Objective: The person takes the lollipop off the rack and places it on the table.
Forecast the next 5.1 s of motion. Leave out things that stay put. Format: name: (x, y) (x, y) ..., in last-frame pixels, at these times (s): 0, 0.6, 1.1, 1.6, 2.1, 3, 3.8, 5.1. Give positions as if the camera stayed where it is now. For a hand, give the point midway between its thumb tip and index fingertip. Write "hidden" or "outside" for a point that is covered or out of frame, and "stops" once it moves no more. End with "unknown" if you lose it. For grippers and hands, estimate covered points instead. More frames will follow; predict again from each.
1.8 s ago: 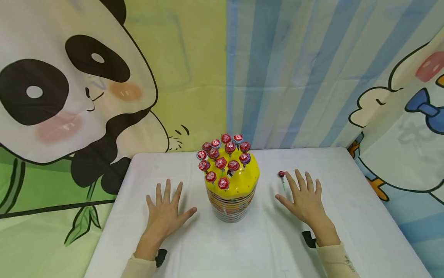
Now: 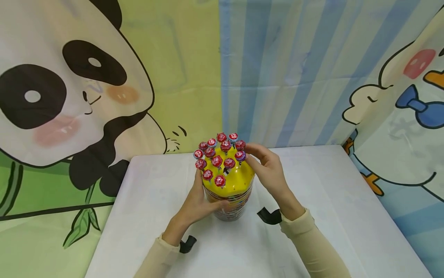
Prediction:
red lollipop: (240, 146) (240, 146) (250, 139) (284, 144) (298, 159) (288, 170) (285, 172) hidden
right hand: (242, 152) (240, 153) (247, 146) (279, 151) (295, 167) (288, 177) (289, 179) (248, 165)

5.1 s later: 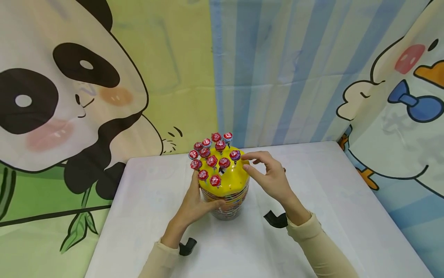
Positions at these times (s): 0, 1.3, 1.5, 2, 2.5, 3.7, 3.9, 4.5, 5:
purple lollipop: (235, 155) (252, 147) (260, 148) (281, 151) (295, 153) (289, 170) (288, 170) hidden hidden
right hand: (243, 163) (247, 158) (255, 159) (276, 161) (291, 162) (290, 178) (290, 178) (286, 169) (257, 159)

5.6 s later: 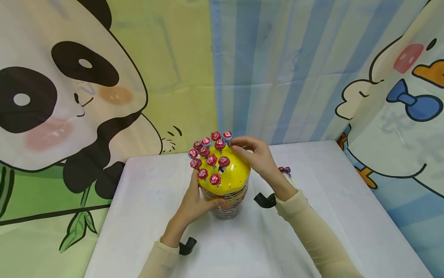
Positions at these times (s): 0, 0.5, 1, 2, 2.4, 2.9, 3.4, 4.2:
blue lollipop: (228, 135) (227, 135) (239, 125) (293, 148) (296, 161) (293, 168) (294, 169) hidden
right hand: (230, 146) (227, 146) (235, 139) (291, 160) (297, 171) (296, 177) (296, 175) (257, 165)

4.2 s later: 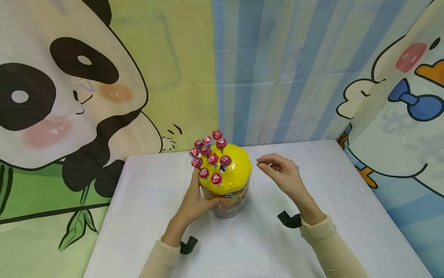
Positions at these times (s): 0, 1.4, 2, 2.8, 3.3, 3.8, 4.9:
red and black lollipop: (225, 161) (230, 154) (261, 144) (307, 155) (304, 167) stops
right hand: (258, 164) (229, 164) (260, 156) (304, 165) (305, 177) (304, 176) (249, 178)

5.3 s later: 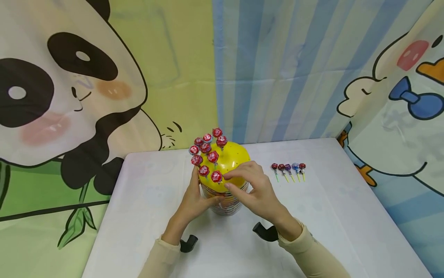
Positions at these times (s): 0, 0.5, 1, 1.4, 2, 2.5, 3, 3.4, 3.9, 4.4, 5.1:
red lollipop: (216, 177) (216, 176) (226, 173) (263, 162) (307, 163) (310, 165) stops
right hand: (224, 184) (216, 183) (222, 181) (257, 171) (304, 170) (310, 172) (311, 172) (302, 160) (261, 151) (225, 150) (224, 149)

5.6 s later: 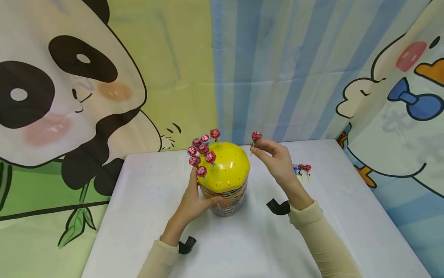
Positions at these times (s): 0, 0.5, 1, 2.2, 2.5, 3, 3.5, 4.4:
red lollipop: (257, 136) (279, 164) (281, 179) (278, 186) stops
right hand: (251, 149) (276, 175) (281, 191) (279, 185) (271, 177) (258, 168) (231, 166) (212, 166)

